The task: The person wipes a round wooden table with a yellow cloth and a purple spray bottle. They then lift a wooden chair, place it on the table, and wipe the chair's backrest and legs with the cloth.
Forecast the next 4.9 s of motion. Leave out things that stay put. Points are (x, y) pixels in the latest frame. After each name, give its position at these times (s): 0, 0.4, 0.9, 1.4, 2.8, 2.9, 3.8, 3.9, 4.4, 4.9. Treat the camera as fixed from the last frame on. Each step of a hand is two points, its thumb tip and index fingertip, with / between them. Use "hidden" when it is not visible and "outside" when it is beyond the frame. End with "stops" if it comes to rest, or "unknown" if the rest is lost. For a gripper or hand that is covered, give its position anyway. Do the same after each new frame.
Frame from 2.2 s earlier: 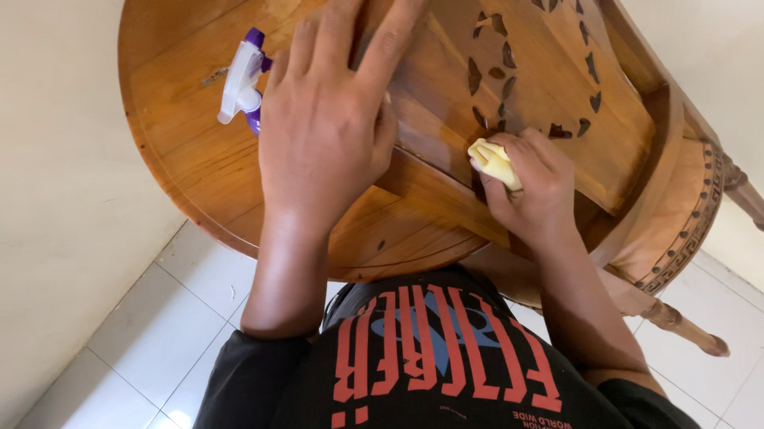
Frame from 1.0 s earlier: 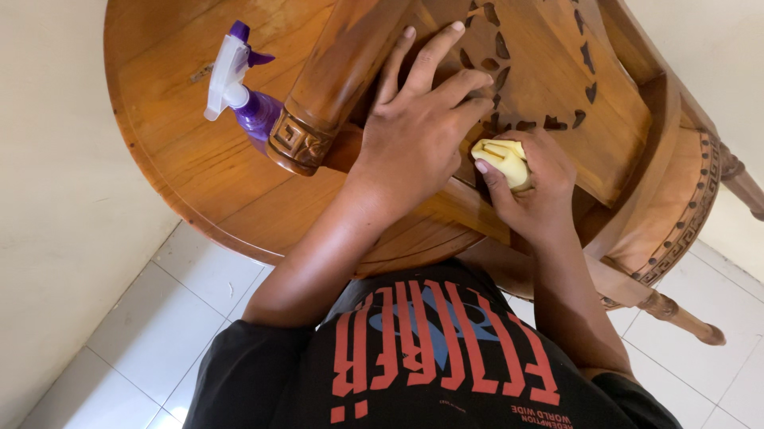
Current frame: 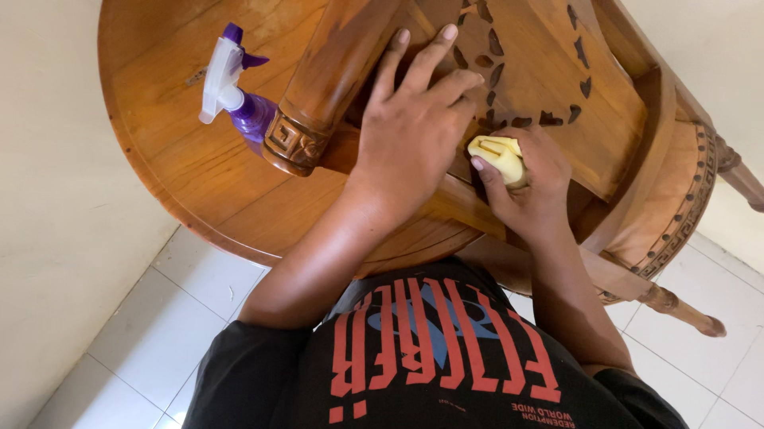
folded yellow cloth: (498, 157) (493, 158) (496, 138) (504, 135) (623, 135) (637, 136) (610, 80) (619, 67) (594, 143) (632, 94)
left hand: (462, 113)/(465, 105) (457, 124)/(466, 116) (453, 127)/(475, 110) (456, 126)/(475, 106) (523, 155)/(542, 102) (525, 155)/(541, 103) (523, 164)/(566, 120) (532, 161)/(570, 123) (529, 161)/(566, 120) (530, 156)/(571, 116)
right hand: (474, 158)/(490, 139) (479, 156)/(487, 135) (483, 141)/(490, 134) (487, 137)/(492, 122) (619, 140)/(641, 127) (626, 135)/(646, 130) (605, 84)/(627, 65) (613, 67)/(634, 52) (582, 145)/(604, 133) (623, 100)/(645, 91)

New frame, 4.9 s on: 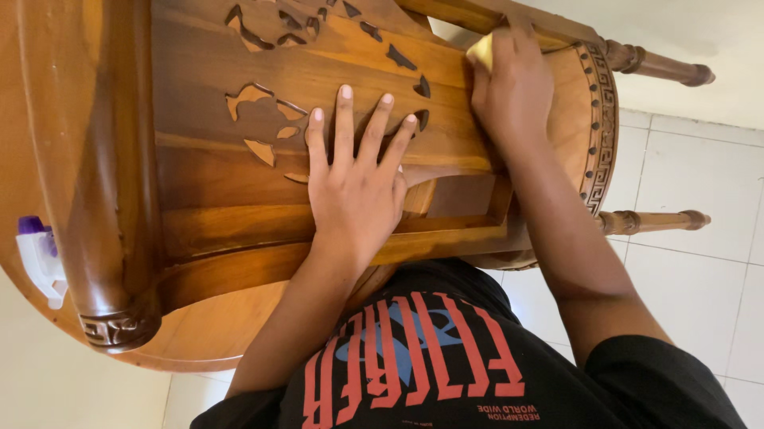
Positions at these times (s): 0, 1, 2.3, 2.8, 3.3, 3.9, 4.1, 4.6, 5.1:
folded yellow cloth: (482, 51) (490, 65) (459, 79) (331, 118) (341, 120) (351, 117) (347, 122) (266, 191) (233, 28)
left hand: (393, 167)/(409, 116) (392, 167)/(402, 117) (268, 238)/(271, 233) (126, 313)/(51, 290) (83, 273)/(64, 191) (86, 281)/(68, 204) (81, 279)/(66, 202) (87, 277)/(73, 209) (111, 241)/(63, 206)
right hand: (477, 60)/(492, 44) (477, 65)/(499, 59) (445, 77)/(462, 66) (309, 119)/(320, 107) (318, 114)/(329, 100) (328, 114)/(338, 91) (324, 117)/(338, 99) (255, 200)/(250, 172) (221, 35)/(195, 6)

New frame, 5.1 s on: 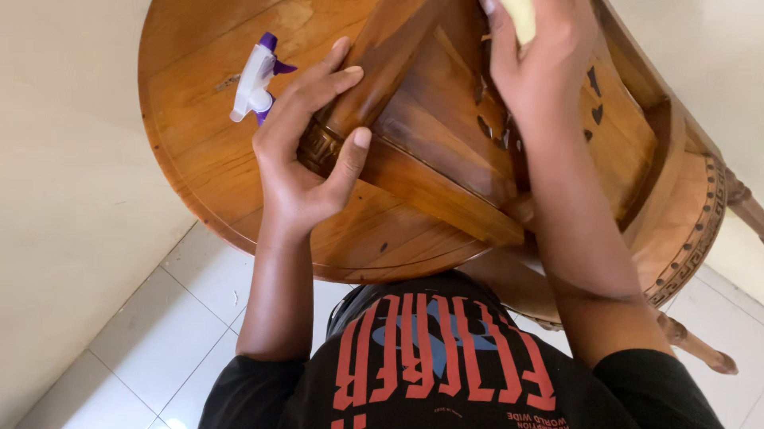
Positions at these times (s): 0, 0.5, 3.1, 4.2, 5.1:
folded yellow cloth: (518, 18) (426, 94) outside hidden outside
left hand: (356, 125)/(347, 78) (341, 114)/(342, 86) (369, 113)/outside (381, 92)/outside (480, 125)/(480, 66)
right hand: (498, 18)/outside (417, 81)/(425, 74) outside unknown

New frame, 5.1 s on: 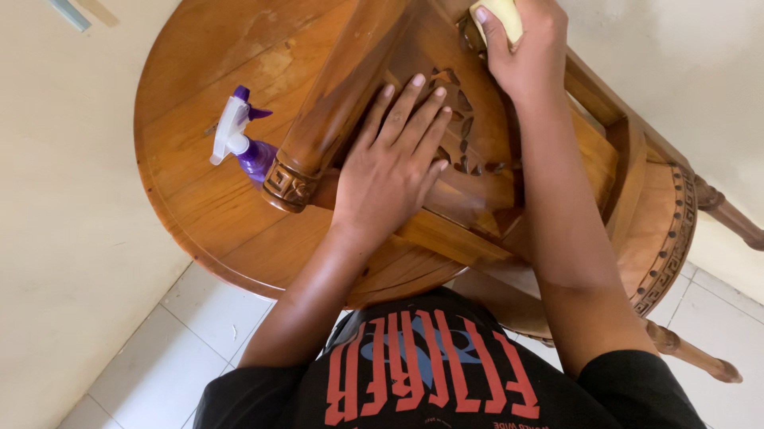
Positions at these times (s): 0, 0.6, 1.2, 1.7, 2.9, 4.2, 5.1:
folded yellow cloth: (499, 20) (461, 110) (498, 28) (458, 105) (461, 111) (476, 94) (488, 23)
left hand: (448, 161)/(443, 107) (449, 164)/(431, 84) stops
right hand: (484, 18)/(492, 6) (461, 101)/(454, 92) (485, 24)/(495, 5) (455, 102)/(459, 89) (460, 109)/(458, 98) (466, 85)/(472, 82) (474, 13)/(485, 4)

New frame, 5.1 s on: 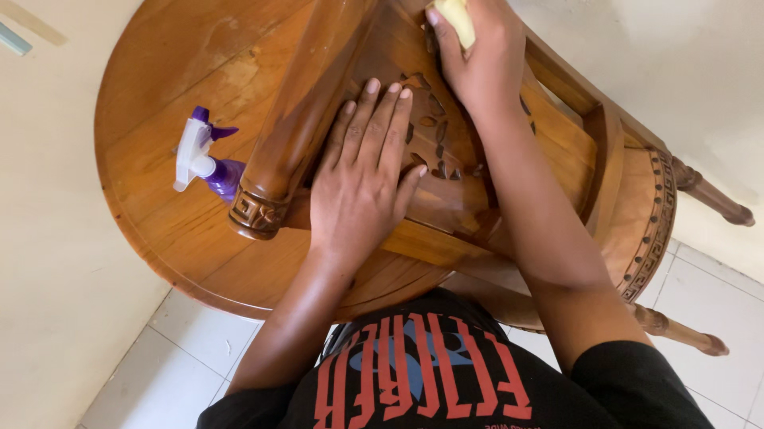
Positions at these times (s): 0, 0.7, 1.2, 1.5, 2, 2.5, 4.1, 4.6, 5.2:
folded yellow cloth: (455, 20) (446, 91) (476, 25) (446, 106) (477, 83) (483, 76) (473, 163) (508, 43) (511, 83)
left hand: (425, 165)/(400, 91) (396, 175)/(397, 94) (403, 159)/(397, 97) (392, 161)/(396, 100) (419, 168)/(403, 106) (422, 165)/(404, 107) (427, 180)/(443, 143) (434, 176)/(450, 141) (440, 169)/(450, 139)
right hand: (439, 11)/(450, 1) (446, 85)/(432, 84) (462, 23)/(470, 11) (438, 99)/(438, 98) (475, 82)/(471, 71) (476, 71)/(478, 68) (457, 161)/(471, 147) (502, 42)/(506, 30) unknown

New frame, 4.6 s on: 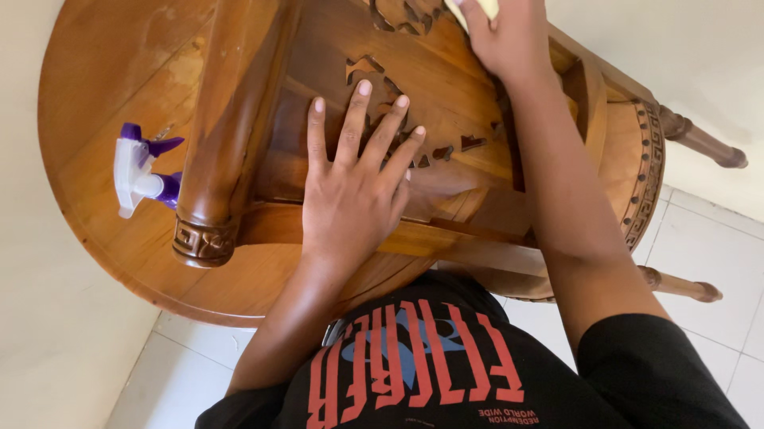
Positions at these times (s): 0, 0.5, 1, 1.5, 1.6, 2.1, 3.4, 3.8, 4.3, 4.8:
folded yellow cloth: (475, 10) (482, 56) (489, 101) (513, 41) (510, 42) (508, 123) (556, 76) (550, 86) (506, 163) (553, 107)
left hand: (404, 172)/(417, 132) (409, 165)/(416, 131) (403, 174)/(408, 137) (408, 181)/(411, 143) (417, 175)/(414, 141) (476, 172)/(471, 106) stops

